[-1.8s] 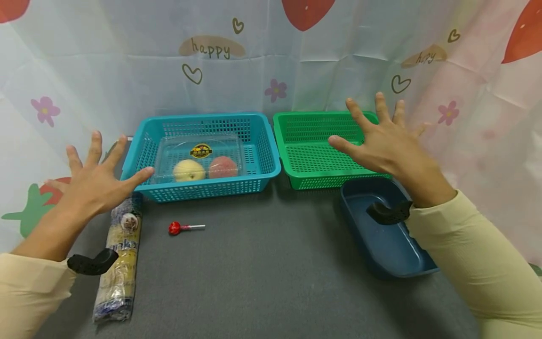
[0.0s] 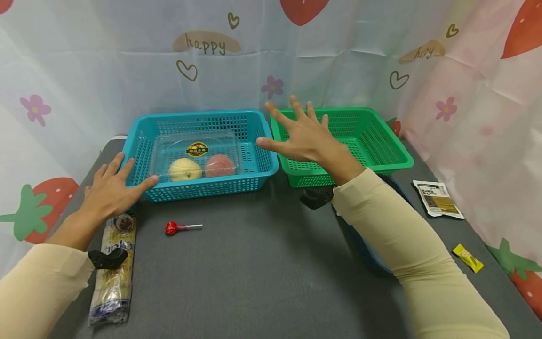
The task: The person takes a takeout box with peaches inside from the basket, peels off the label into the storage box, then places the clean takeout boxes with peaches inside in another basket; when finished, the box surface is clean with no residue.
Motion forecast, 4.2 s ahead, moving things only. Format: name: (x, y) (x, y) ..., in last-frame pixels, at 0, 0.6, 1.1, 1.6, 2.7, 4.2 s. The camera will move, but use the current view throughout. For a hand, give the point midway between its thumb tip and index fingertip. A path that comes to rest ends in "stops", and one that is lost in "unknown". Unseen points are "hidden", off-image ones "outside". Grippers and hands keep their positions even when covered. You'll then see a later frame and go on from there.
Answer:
clear plastic takeout box with two peaches: (196, 156) (196, 156) (196, 156) (196, 156) (197, 153) (222, 135)
round black and gold label sticker: (197, 150) (197, 150) (197, 150) (197, 150) (197, 145) (226, 119)
right hand: (261, 124) (240, 128) (227, 135) (223, 144) (222, 142) (258, 119)

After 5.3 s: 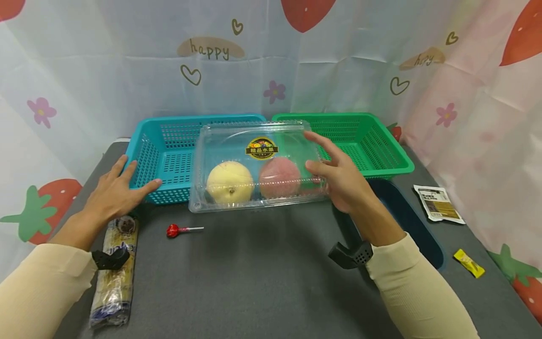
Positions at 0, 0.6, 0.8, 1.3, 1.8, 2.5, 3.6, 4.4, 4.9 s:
clear plastic takeout box with two peaches: (259, 167) (275, 190) (281, 198) (289, 216) (288, 227) (286, 235) stops
round black and gold label sticker: (262, 148) (279, 171) (284, 180) (291, 199) (290, 211) (287, 220) stops
right hand: (300, 150) (318, 172) (322, 180) (325, 197) (322, 208) (317, 216) stops

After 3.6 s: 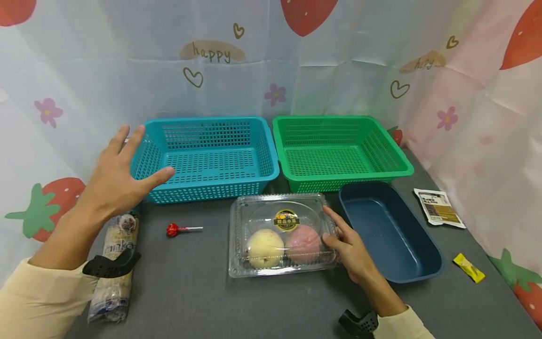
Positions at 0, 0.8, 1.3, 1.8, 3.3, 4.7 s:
left hand: (160, 150) (201, 185) (227, 204) (244, 214) (251, 222) (251, 223)
right hand: (316, 216) (316, 216) (316, 216) (316, 216) (310, 194) (280, 209)

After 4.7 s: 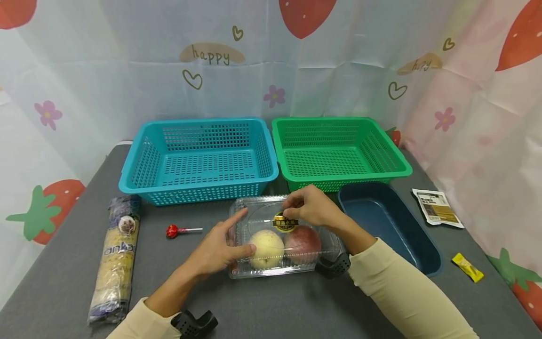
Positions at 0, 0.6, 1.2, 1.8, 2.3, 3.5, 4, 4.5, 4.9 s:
round black and gold label sticker: (285, 222) (285, 220) (285, 218) (298, 207) (314, 204) (369, 199) (376, 208) (373, 219) (372, 227)
right hand: (279, 210) (281, 206) (281, 204) (294, 193) (309, 190) (360, 186) (364, 195) (363, 207) (363, 215)

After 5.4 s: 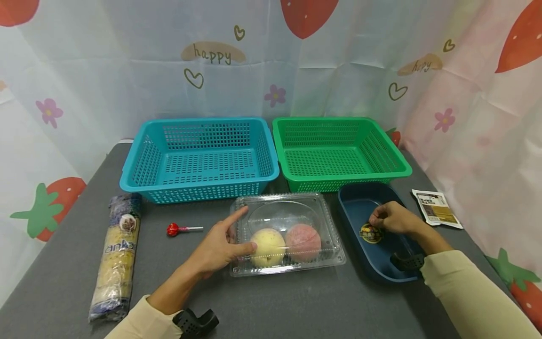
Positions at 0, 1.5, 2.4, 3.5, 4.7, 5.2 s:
clear plastic takeout box with two peaches: (285, 234) (285, 234) (285, 235) (295, 224) (328, 144) (345, 137)
left hand: (251, 222) (251, 222) (250, 222) (251, 212) (286, 131) (304, 126)
right hand: (360, 219) (375, 169) (382, 161) unknown

